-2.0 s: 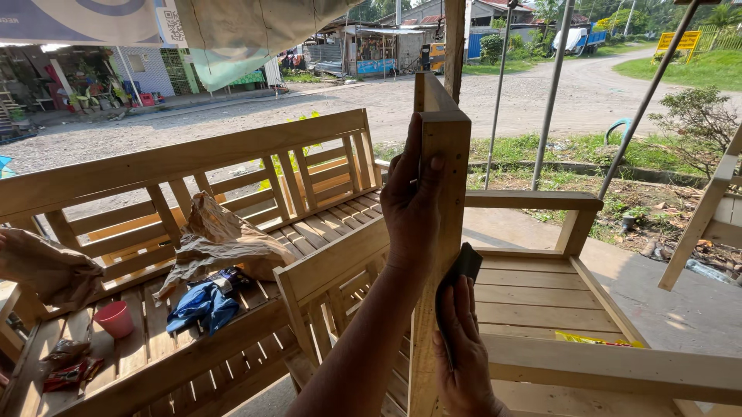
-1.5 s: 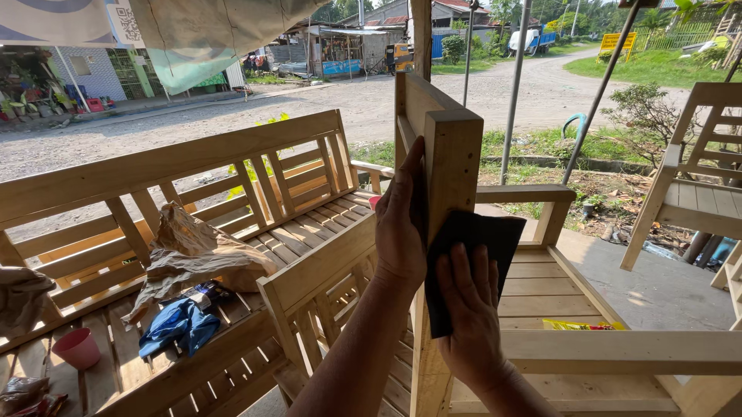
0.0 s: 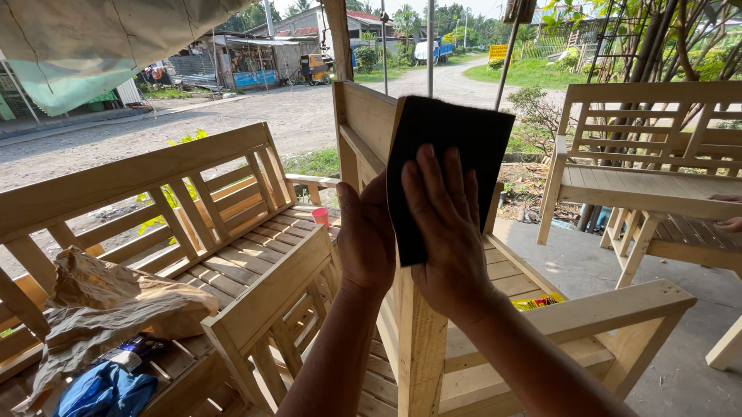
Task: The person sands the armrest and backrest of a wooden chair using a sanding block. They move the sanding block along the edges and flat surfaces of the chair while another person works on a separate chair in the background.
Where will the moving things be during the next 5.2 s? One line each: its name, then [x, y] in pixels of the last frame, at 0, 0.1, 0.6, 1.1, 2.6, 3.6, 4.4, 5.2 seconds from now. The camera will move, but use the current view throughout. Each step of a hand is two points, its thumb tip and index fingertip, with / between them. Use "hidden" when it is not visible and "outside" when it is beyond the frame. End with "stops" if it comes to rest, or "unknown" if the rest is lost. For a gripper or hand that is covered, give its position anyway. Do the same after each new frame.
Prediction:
black sandpaper sheet: [446, 171] [440, 256] [452, 232] [459, 164] [477, 209] [482, 259] [508, 219] [495, 302]
left hand: [340, 185]/[399, 162] [338, 186]/[401, 161] [352, 176]/[408, 156] [392, 168]/[411, 151] [402, 168]/[430, 156] [404, 180]/[442, 186] [406, 188]/[450, 195] [423, 187]/[458, 196]
right hand: [411, 233]/[415, 178] [410, 300]/[408, 245] [413, 281]/[418, 233] [419, 222]/[424, 170] [435, 267]/[440, 215] [437, 301]/[444, 255] [440, 265]/[472, 213] [430, 343]/[456, 282]

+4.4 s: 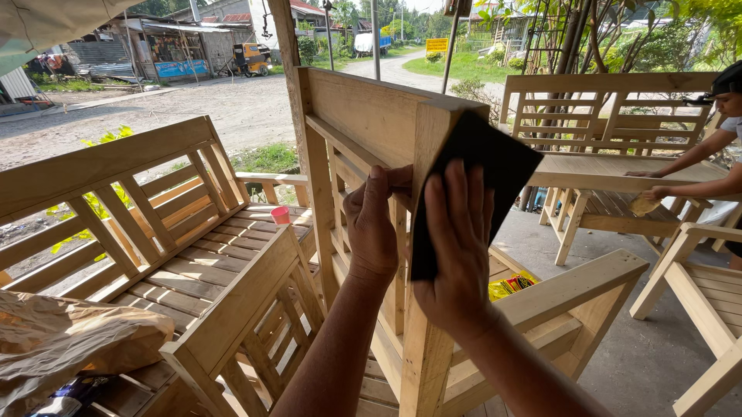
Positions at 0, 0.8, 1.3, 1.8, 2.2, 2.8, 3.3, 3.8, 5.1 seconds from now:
black sandpaper sheet: [470, 188] [461, 265] [469, 269] [471, 269] [505, 110] [492, 205] [502, 208] [501, 206] [477, 119]
left hand: [374, 167]/[414, 173] [389, 164]/[421, 173] [404, 169]/[427, 172] [406, 170]/[427, 174] [409, 170]/[433, 182] [414, 167]/[437, 179] [424, 170]/[446, 181] [427, 173]/[447, 192] [490, 234]/[442, 181]
right hand: [410, 236]/[438, 184] [406, 310]/[426, 250] [418, 308]/[442, 250] [409, 307]/[432, 242] [445, 192]/[475, 114] [437, 263]/[468, 203] [456, 268]/[485, 216] [453, 260]/[487, 207] [464, 137]/[449, 116]

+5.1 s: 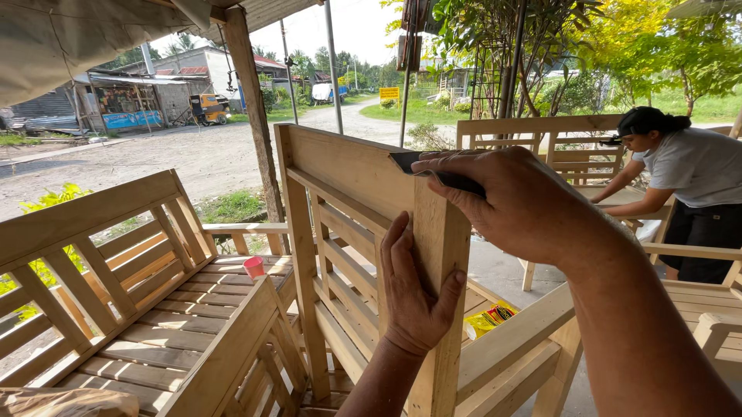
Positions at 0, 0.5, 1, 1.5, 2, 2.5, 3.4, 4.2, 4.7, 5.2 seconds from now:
black sandpaper sheet: [438, 170] [438, 168] [433, 166] [432, 160] [442, 170] [455, 177] [458, 175] [463, 308] [456, 373] [455, 384]
left hand: [459, 266]/[412, 222] [460, 246]/[415, 211] [463, 249]/[420, 215] [459, 249]/[416, 209] [457, 248]/[420, 214] [457, 249]/[420, 218] [411, 232]/[423, 226] [422, 244]/[423, 244] [427, 253]/[430, 250] [436, 257]/[439, 253]
right hand: [429, 186]/[415, 168] [431, 182]/[420, 168] [424, 203]/[405, 166] [419, 201]/[402, 173] [439, 215]/[418, 178] [453, 218]/[422, 179] [453, 222]/[459, 171] [431, 337]/[458, 294] [433, 388]/[463, 349] [434, 389]/[471, 350]

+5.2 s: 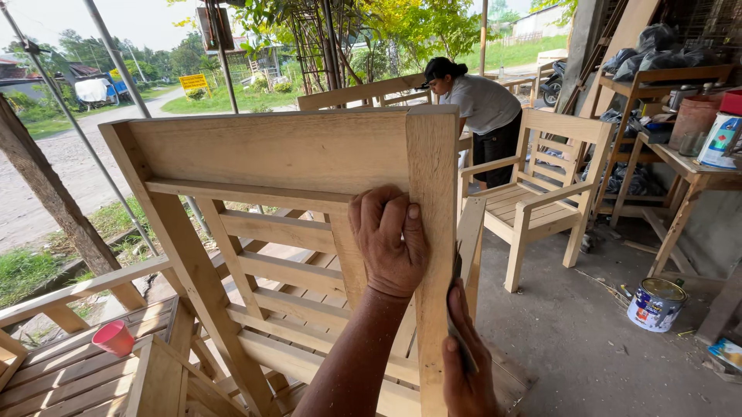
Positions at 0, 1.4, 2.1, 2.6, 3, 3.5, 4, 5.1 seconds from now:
black sandpaper sheet: [460, 313] [448, 303] [457, 248] [470, 195] [463, 145] [464, 102] [454, 227] [462, 258]
left hand: [412, 202]/[411, 199] [405, 206]/[402, 199] [403, 214]/[405, 198] [378, 230]/[392, 198] [374, 233]/[384, 199] [373, 234]/[381, 199] [368, 231]/[379, 199] [358, 225]/[373, 206]
right hand: [450, 327]/[456, 279] [437, 326]/[451, 281] [418, 291]/[433, 249] [436, 259]/[430, 196] [427, 212]/[413, 156] [416, 167]/[415, 111] [409, 268]/[418, 220] [428, 295]/[425, 250]

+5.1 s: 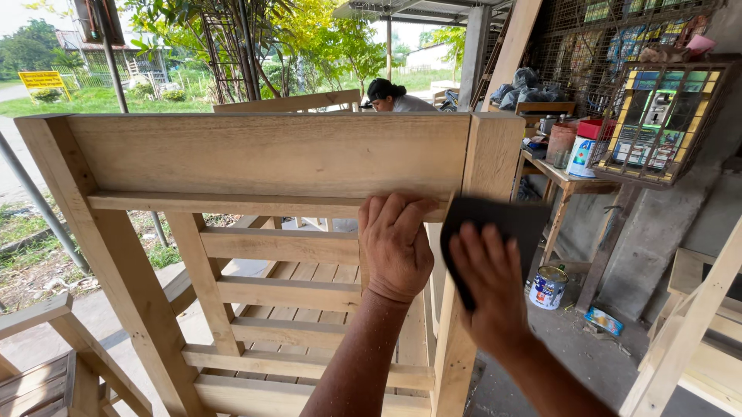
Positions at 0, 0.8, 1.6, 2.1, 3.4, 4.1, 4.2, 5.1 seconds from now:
black sandpaper sheet: [492, 249] [465, 325] [463, 310] [453, 342] [461, 310] [452, 365] [453, 355] [460, 334]
left hand: [416, 222]/[434, 202] [455, 220]/[457, 200] [447, 214]/[449, 198] [443, 214]/[444, 200] [435, 210]/[436, 199] [432, 206]/[441, 202] stops
right hand: [456, 289]/[458, 245] [453, 348]/[426, 317] [455, 334]/[432, 303] [449, 359]/[417, 337] [455, 344]/[434, 320] [443, 381]/[417, 357] [444, 371]/[418, 348] [455, 352]/[426, 325]

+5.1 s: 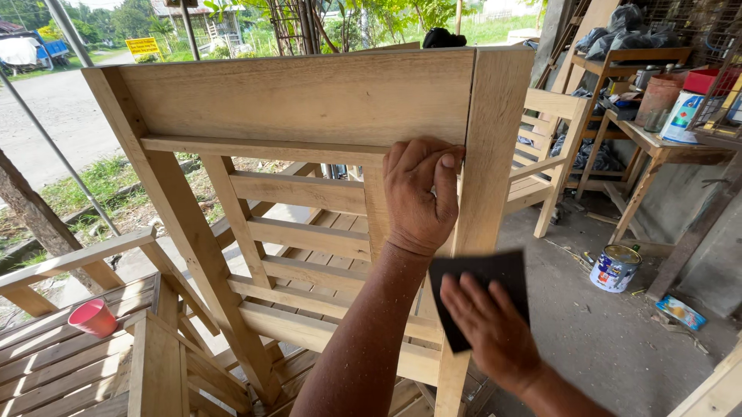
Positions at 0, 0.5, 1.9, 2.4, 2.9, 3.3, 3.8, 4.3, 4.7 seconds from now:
black sandpaper sheet: [480, 298] [497, 269] [553, 30] [558, 46] [584, 32] [579, 40] [551, 213] [534, 280] [546, 295]
left hand: [444, 153]/[461, 151] [434, 153]/[461, 145] [440, 165]/[448, 126] [436, 159]/[445, 126] [491, 117]/[482, 58] [492, 122]/[491, 60] [494, 120]/[500, 61] [504, 128]/[506, 63] [503, 127]/[508, 65]
right hand: [474, 316]/[444, 284] [467, 288]/[456, 247] [484, 113]/[498, 26] [492, 129]/[505, 49] [556, 38]/[559, 9] [584, 40]/[559, 33] [549, 192]/[533, 179] [519, 263]/[516, 241] [540, 283]/[533, 283]

